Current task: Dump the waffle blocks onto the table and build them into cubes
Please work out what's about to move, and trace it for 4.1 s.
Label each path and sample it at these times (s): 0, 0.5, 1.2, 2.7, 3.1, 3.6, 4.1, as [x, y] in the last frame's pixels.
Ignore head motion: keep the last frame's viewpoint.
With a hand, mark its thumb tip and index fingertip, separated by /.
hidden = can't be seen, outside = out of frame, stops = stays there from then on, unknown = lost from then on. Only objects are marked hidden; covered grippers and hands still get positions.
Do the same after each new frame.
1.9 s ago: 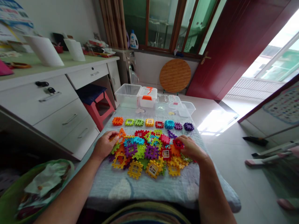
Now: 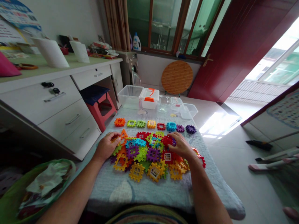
red waffle block: [168, 141] [167, 140] [161, 124] stops
right hand: [170, 145]/[166, 137] [167, 146]/[165, 137] [161, 127]/[160, 119] [163, 144]/[161, 142] [164, 145]/[161, 140] [166, 140]/[164, 138] [167, 140]/[165, 140]

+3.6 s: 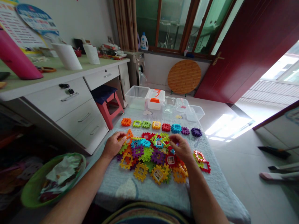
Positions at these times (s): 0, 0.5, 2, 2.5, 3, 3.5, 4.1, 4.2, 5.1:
left hand: [126, 137]/[126, 136] [126, 137]/[126, 136] [125, 137]/[126, 136] [126, 137]/[126, 136] [126, 137]/[126, 136] [126, 137]/[126, 136] [123, 134]/[122, 131] [124, 133]/[123, 128] [162, 149]/[163, 143]
right hand: [170, 142]/[169, 140] [171, 142]/[169, 143] [171, 141]/[169, 141] [165, 148]/[163, 140] [163, 148]/[163, 137] [163, 148]/[161, 136] [162, 149]/[161, 134] [163, 149]/[162, 134] [174, 137]/[175, 129]

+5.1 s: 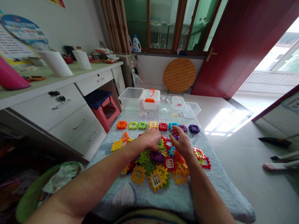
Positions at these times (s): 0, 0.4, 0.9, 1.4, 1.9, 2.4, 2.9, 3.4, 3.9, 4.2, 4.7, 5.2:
lime green waffle block with round opening: [161, 144] [141, 119] [134, 124] stops
blue waffle block with cross window: [142, 145] [142, 145] [142, 145] [142, 145] [142, 145] [142, 145] [142, 145] [144, 145] [142, 144] [148, 143] [154, 140] [157, 141]
left hand: [159, 149]/[160, 143] [140, 125]/[142, 117] [131, 129]/[134, 122] [130, 129]/[135, 123] [131, 130]/[135, 124] [132, 128]/[135, 117] [139, 150]/[140, 142] [144, 151]/[146, 143] [143, 150]/[147, 138] [151, 151]/[151, 138] [158, 147]/[158, 135] [160, 147]/[162, 136]
right hand: [170, 135]/[171, 127] [173, 134]/[173, 128] [172, 135]/[172, 129] [172, 135]/[172, 129] [171, 135]/[171, 130] [171, 135]/[171, 130] [169, 137]/[167, 134] [160, 148]/[157, 139] [163, 145]/[160, 139] [164, 138]/[166, 145] [162, 140]/[162, 136] [162, 141]/[161, 136]

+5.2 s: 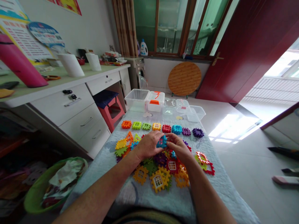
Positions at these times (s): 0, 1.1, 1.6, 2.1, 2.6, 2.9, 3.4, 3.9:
blue waffle block with white window: [162, 141] [180, 126] [181, 127] [180, 127] [177, 127] stops
blue waffle block with cross window: [161, 142] [180, 127] [181, 129] [180, 129] [177, 129] stops
left hand: [163, 148]/[165, 138] [180, 132]/[180, 125] [180, 133]/[180, 126] [178, 133]/[178, 127] [169, 130]/[168, 119] [133, 135]/[130, 131] [128, 136]/[128, 135] [128, 137]/[127, 137]
right hand: [166, 143]/[165, 138] [193, 133]/[193, 131] [193, 132]/[194, 131] [194, 133]/[194, 131] [194, 133]/[194, 131] [185, 134]/[185, 133] [168, 142]/[165, 141] [160, 146]/[153, 141]

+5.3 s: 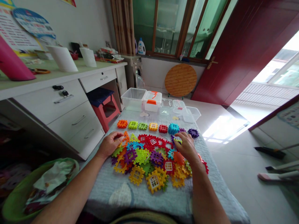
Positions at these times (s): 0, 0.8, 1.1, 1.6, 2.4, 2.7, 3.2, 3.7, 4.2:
red waffle block with white window: [153, 142] [153, 142] [153, 142] [153, 142] [155, 142] [163, 139] [164, 142] [164, 143] [166, 141]
right hand: [175, 141]/[173, 137] [161, 144]/[160, 138] [163, 142]/[162, 141] [165, 146]/[161, 142] [160, 144]/[156, 139] [167, 134]/[166, 136] [167, 137]/[166, 139] [165, 145]/[163, 140] [170, 144]/[163, 137]

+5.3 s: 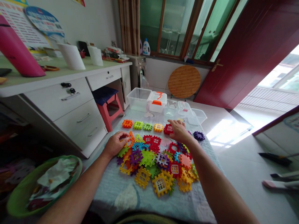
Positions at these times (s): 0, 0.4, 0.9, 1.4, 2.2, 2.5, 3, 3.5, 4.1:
right hand: [171, 135]/[168, 122] [171, 133]/[166, 123] [170, 133]/[165, 122] [169, 134]/[164, 124] [185, 127]/[186, 116] [189, 138]/[188, 132] [193, 144]/[187, 139] [185, 147]/[183, 142] [184, 147]/[181, 139]

